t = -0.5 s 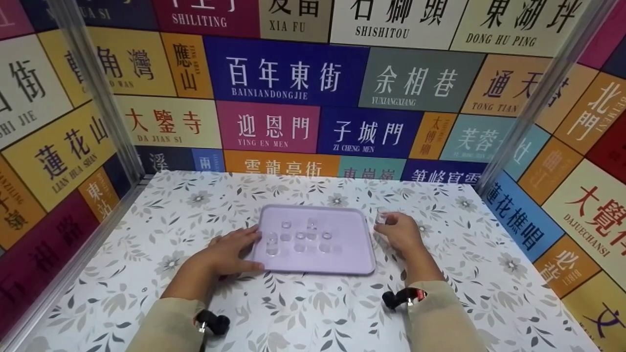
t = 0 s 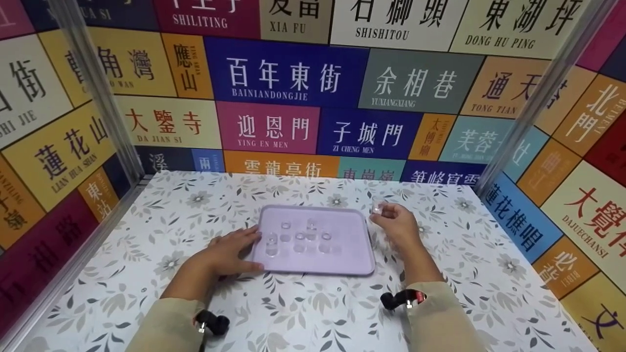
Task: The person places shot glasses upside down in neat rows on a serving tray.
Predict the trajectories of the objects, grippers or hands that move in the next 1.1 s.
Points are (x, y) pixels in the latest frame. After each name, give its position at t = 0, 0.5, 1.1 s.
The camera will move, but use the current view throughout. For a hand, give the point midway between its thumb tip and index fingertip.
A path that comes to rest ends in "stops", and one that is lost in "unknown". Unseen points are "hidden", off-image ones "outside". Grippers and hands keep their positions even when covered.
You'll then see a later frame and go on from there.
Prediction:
clear shot glass: (377, 209) (368, 206) (351, 213)
right hand: (381, 207) (369, 201) (354, 208)

